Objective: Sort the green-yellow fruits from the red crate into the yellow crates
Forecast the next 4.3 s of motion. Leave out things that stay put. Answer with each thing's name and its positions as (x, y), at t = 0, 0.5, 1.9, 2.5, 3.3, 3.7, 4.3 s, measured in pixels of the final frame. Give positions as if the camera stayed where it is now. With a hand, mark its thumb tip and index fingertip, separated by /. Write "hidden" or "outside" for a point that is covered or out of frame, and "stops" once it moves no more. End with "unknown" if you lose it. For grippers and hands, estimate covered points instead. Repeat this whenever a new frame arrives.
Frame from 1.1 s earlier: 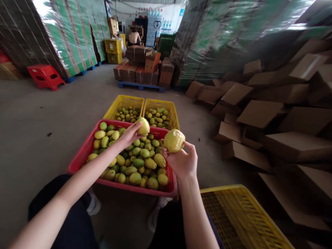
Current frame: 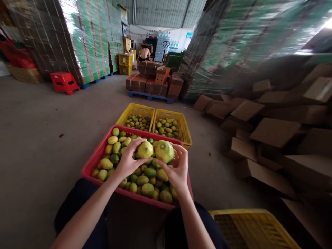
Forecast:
large bumpy yellow-green fruit: (164, 151) (165, 156) (165, 152) (164, 154) (157, 157) (162, 154) (158, 157)
smooth oval yellow fruit: (145, 149) (145, 153) (144, 149) (146, 152) (142, 152) (135, 148) (138, 152)
left hand: (150, 159)/(146, 142) (144, 158)/(146, 145) (151, 159)/(142, 140) (151, 162)/(146, 146) (140, 146)/(145, 148) (134, 141)/(139, 141) (135, 143)/(141, 144)
right hand: (157, 160)/(172, 145) (158, 163)/(170, 150) (155, 157)/(170, 145) (159, 157)/(168, 147) (159, 148)/(153, 152) (168, 148)/(165, 146) (163, 148)/(160, 149)

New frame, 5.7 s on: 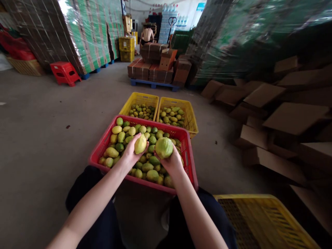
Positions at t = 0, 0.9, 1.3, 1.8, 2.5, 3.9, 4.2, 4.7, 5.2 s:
large bumpy yellow-green fruit: (164, 147) (162, 149) (164, 149) (165, 153) (164, 158) (157, 151) (158, 150) (160, 146) (163, 146)
smooth oval yellow fruit: (140, 144) (140, 144) (142, 144) (140, 147) (143, 151) (141, 148) (142, 148) (141, 143) (142, 143)
left hand: (140, 134)/(143, 134) (138, 134)/(142, 135) (139, 133)/(142, 136) (138, 134)/(144, 140) (142, 136)/(147, 143) (140, 135)/(142, 138) (141, 136)/(143, 140) (140, 134)/(141, 136) (140, 133)/(145, 134)
right hand: (168, 141)/(165, 141) (169, 141)/(162, 141) (169, 138)/(164, 140) (172, 139)/(163, 143) (170, 142)/(162, 147) (151, 158)/(158, 138) (151, 156)/(160, 143) (162, 144)/(165, 141) (170, 139)/(164, 139)

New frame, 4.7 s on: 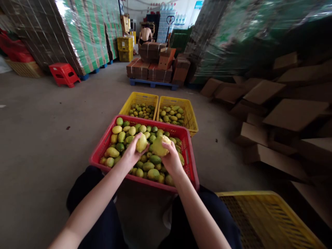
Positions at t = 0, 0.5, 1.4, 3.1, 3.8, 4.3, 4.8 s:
left hand: (141, 134)/(141, 135) (140, 132)/(145, 133) (138, 132)/(146, 134) (128, 162)/(126, 157) (128, 162)/(128, 157) (136, 158)/(137, 151) (135, 162)/(138, 156)
right hand: (162, 142)/(165, 140) (170, 138)/(164, 138) (168, 140)/(164, 136) (180, 126)/(179, 126) (148, 137)/(152, 134) (167, 143)/(165, 144) (169, 147)/(168, 149)

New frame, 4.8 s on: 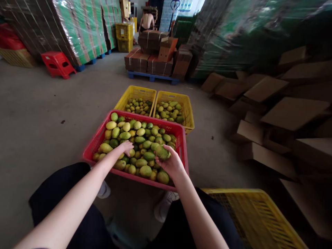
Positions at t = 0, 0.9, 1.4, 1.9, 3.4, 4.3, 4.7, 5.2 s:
elongated green fruit: (162, 152) (149, 156) (154, 143) (153, 130) (142, 137) (135, 126) (139, 132) (141, 132)
plump yellow fruit with knobbed tip: hidden (129, 146) (133, 138) (139, 130) (133, 143) (156, 133) stops
left hand: (129, 157)/(132, 151) (126, 134)/(133, 136) (139, 152)/(137, 128) (144, 139)/(142, 123) (130, 131)/(138, 130) (139, 128)/(136, 120) (144, 141)/(140, 125) (145, 143)/(142, 124)
right hand: (161, 145)/(160, 147) (145, 158)/(151, 142) (145, 149)/(155, 133) (146, 136)/(155, 121) (140, 136)/(142, 129) (148, 139)/(158, 127) (152, 138)/(159, 128) (153, 138)/(159, 128)

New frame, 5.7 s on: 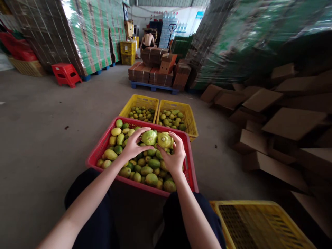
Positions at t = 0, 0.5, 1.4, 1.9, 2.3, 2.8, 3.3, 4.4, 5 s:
elongated green fruit: (149, 138) (146, 140) (145, 135) (142, 142) (141, 141) (141, 141) (141, 140) (139, 139) (143, 141)
plump yellow fruit with knobbed tip: (165, 140) (162, 143) (162, 142) (160, 147) (159, 149) (159, 148) (162, 148) (160, 151) (160, 151)
left hand: (152, 145)/(148, 131) (148, 134)/(149, 135) (142, 130)/(146, 131) (142, 132)/(146, 136) (139, 132)/(142, 134) (137, 133)/(142, 134) (137, 133)/(143, 135) (135, 133)/(142, 135) (139, 136)/(147, 135)
right hand: (161, 144)/(168, 134) (160, 142)/(162, 137) (164, 138)/(163, 138) (164, 138)/(159, 139) (162, 139)/(159, 142) (163, 141)/(159, 141) (165, 139)/(162, 141) (162, 140)/(159, 143) (162, 141)/(159, 143)

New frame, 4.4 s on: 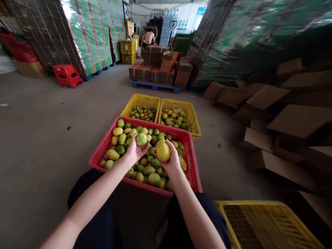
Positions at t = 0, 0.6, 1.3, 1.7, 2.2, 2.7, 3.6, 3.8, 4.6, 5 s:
elongated green fruit: (141, 139) (145, 141) (146, 142) (144, 145) (141, 153) (142, 141) (142, 148) (142, 148) (141, 145) (140, 143)
plump yellow fruit with knobbed tip: (163, 151) (162, 151) (163, 151) (164, 152) (164, 163) (161, 145) (163, 148) (162, 155) (162, 149) (159, 151)
left hand: (137, 133)/(145, 135) (142, 136)/(149, 135) (142, 136)/(147, 138) (143, 133)/(146, 138) (142, 144)/(146, 152) (137, 135)/(144, 134) (141, 137)/(144, 138) (142, 136)/(144, 141) (139, 133)/(140, 136) (136, 133)/(141, 135)
right hand: (165, 140)/(162, 143) (165, 141)/(161, 143) (165, 140)/(162, 143) (167, 138)/(162, 142) (166, 151)/(158, 156) (166, 139)/(161, 138) (170, 137)/(162, 139) (165, 140)/(160, 148) (165, 139)/(162, 141) (162, 140)/(159, 143)

